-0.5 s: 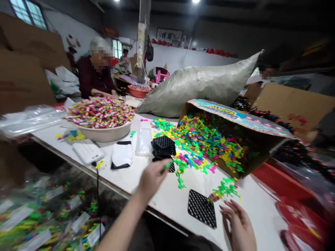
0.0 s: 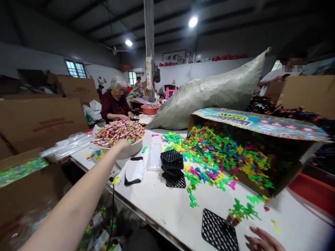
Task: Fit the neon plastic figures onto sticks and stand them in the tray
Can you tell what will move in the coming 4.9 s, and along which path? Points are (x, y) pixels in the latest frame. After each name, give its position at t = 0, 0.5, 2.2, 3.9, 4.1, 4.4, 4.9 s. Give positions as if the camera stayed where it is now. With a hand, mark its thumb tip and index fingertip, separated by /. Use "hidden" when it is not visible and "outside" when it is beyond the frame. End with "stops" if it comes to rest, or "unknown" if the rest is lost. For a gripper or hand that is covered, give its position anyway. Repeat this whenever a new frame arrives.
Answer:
left hand: (130, 141)/(128, 143) (135, 140)/(135, 141) (206, 169)/(205, 169) unknown

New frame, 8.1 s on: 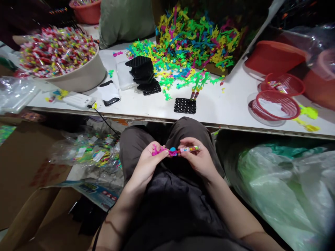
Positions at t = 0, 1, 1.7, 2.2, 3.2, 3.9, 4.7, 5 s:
pink plastic figure with blue piece: (165, 151) (170, 141) (190, 107) (183, 80) (190, 83) (196, 75) (196, 80) (196, 80)
colorful candy stick: (188, 149) (195, 151) (198, 136) (183, 93) (188, 94) (190, 91) (189, 94) (189, 94)
left hand: (169, 152)/(159, 153) (175, 145)/(170, 124) (199, 127)/(201, 122) (187, 89)/(188, 91) (186, 95)/(189, 98) stops
right hand: (181, 152)/(180, 143) (192, 154)/(187, 149) (194, 142)/(192, 127) (209, 102)/(206, 101) (214, 98)/(211, 98) (194, 101)/(195, 95) (190, 99)/(192, 100) (190, 99)/(192, 100)

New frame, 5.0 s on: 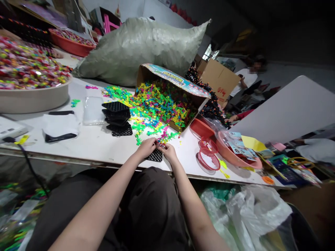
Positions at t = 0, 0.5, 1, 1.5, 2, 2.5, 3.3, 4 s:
pink plastic figure with blue piece: (164, 133) (157, 134) (158, 136) (160, 136) (162, 136) (165, 134) (160, 137) (161, 137)

